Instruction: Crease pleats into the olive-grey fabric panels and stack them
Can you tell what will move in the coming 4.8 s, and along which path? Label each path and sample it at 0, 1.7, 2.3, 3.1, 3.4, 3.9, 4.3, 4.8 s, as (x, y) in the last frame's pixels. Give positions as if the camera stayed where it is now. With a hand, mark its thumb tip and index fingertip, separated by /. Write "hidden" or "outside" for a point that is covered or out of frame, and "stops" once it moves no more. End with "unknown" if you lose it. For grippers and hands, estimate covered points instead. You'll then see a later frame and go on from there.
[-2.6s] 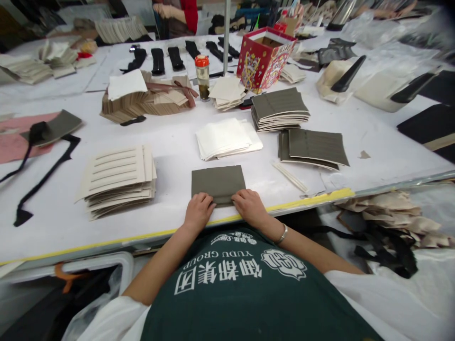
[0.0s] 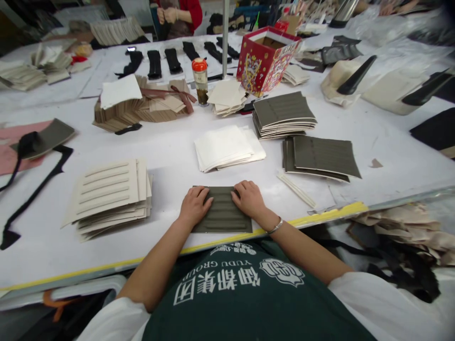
olive-grey fabric panel with creased ribs: (222, 209) (225, 210) (223, 214) (227, 215) (223, 213) (224, 206) (224, 207) (209, 210)
flat cream creasing stick: (296, 190) (268, 211) (215, 189) (213, 215) (247, 202) (273, 207) (253, 198) (233, 189)
left hand: (212, 198)/(210, 190) (222, 214)/(210, 195) (205, 216)/(202, 200) (203, 215)/(202, 200) (203, 216)/(200, 200) (217, 216)/(218, 202) (255, 223)/(257, 209) (223, 219)/(215, 200)
right hand: (235, 192)/(236, 191) (261, 199)/(256, 211) (209, 193)/(210, 196) (205, 219)/(207, 220) (233, 207)/(233, 210) (268, 207)/(266, 210) unknown

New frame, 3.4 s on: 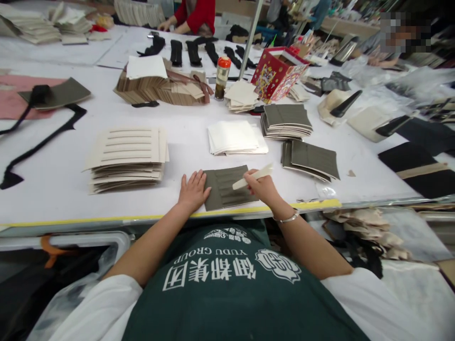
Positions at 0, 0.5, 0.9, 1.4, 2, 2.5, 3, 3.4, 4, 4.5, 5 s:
olive-grey fabric panel with creased ribs: (227, 188) (229, 183) (229, 184) (216, 183) (213, 183) (213, 184) (214, 184) (215, 185) (216, 185) (214, 187) (225, 189)
flat cream creasing stick: (252, 177) (275, 186) (259, 176) (242, 166) (235, 167) (234, 171) (231, 169) (222, 160) (225, 161) (215, 164) (232, 165)
left hand: (210, 187)/(208, 174) (222, 190)/(223, 179) (254, 199)/(256, 189) (227, 192)/(222, 176) (226, 194)/(220, 176) (225, 196)/(217, 176) unknown
right hand: (241, 178)/(239, 183) (267, 186)/(265, 189) unknown

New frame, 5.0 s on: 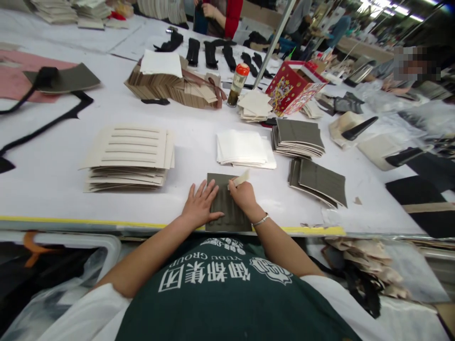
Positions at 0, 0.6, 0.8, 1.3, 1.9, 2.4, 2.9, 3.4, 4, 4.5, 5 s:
olive-grey fabric panel with creased ribs: (228, 203) (227, 202) (226, 201) (227, 199) (227, 199) (227, 199) (226, 196) (228, 200) (227, 199) (232, 203) (246, 204)
flat cream creasing stick: (240, 180) (238, 174) (246, 216) (248, 215) (250, 213) (242, 217) (243, 213) (239, 211) (239, 219) (236, 210) (282, 218)
right hand: (230, 182)/(229, 185) (229, 182)/(228, 187) (232, 210)/(230, 215) unknown

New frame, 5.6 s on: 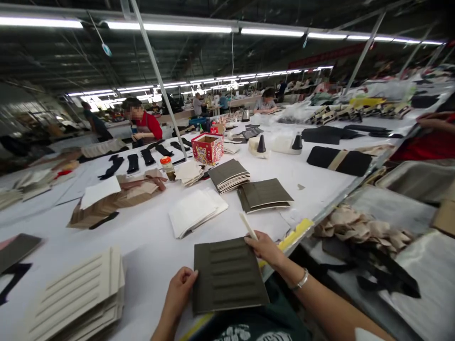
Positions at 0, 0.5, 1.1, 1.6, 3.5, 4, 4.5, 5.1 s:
olive-grey fabric panel with creased ribs: (227, 275) (271, 192) stops
flat cream creasing stick: (249, 227) (287, 167) (219, 238) (219, 237) hidden hidden hidden (244, 223)
cream ribbed backing panel: (70, 298) (70, 298) (70, 298) (64, 303) (195, 265) stops
smooth olive-grey fabric panel with white back: (194, 209) (194, 209) (194, 209) (194, 209) (185, 210) (195, 238) (215, 294) (190, 275)
left hand: (199, 269)/(193, 281) (212, 267)/(210, 276) (120, 298)/(111, 285) (75, 312)/(83, 292) (190, 219)/(188, 211) (184, 236)/(163, 216) (197, 333)/(201, 312) (178, 299)/(176, 285)
right hand: (244, 238)/(247, 241) (287, 172)/(288, 174) (221, 244)/(225, 241) (223, 243)/(227, 243) unknown

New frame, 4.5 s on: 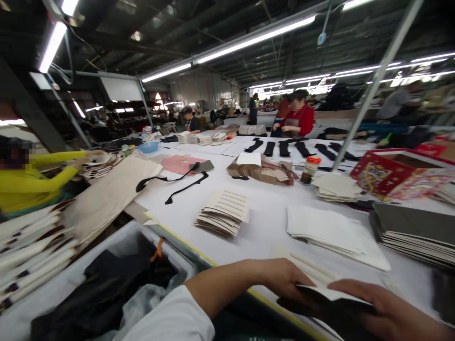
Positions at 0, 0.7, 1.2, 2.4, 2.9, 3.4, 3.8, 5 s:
smooth olive-grey fabric panel with white back: (338, 308) (303, 263) (314, 267) hidden (316, 274) (312, 279) (320, 262) (308, 262)
left hand: (314, 305)/(319, 299) (295, 265)/(288, 254) (304, 267)/(296, 254) unknown
right hand: (351, 311)/(333, 290) (329, 282)/(329, 285) (355, 303)/(356, 303) (404, 300)/(366, 277) (348, 333)/(342, 321) (356, 324)/(357, 328) (366, 300)/(387, 321) (358, 300)/(373, 316)

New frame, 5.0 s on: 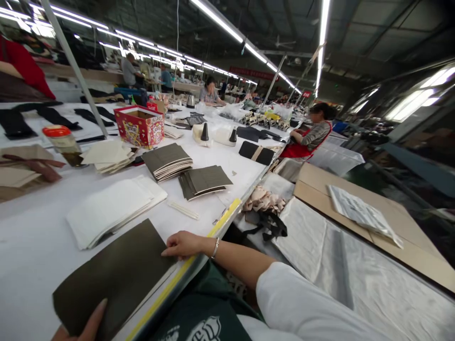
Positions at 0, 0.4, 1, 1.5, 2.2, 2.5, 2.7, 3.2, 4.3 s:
smooth olive-grey fabric panel with white back: (116, 281) (132, 276) (130, 278) (130, 276) (131, 275) (132, 276) (133, 279) (132, 282) (129, 283)
right hand: (161, 258)/(172, 255) (166, 261)/(176, 257) (170, 266)/(179, 264) (172, 264)/(177, 265) (172, 264)/(176, 265) (172, 265)/(177, 264) (172, 267)/(178, 267) (172, 269)/(178, 268) (160, 250)/(169, 248)

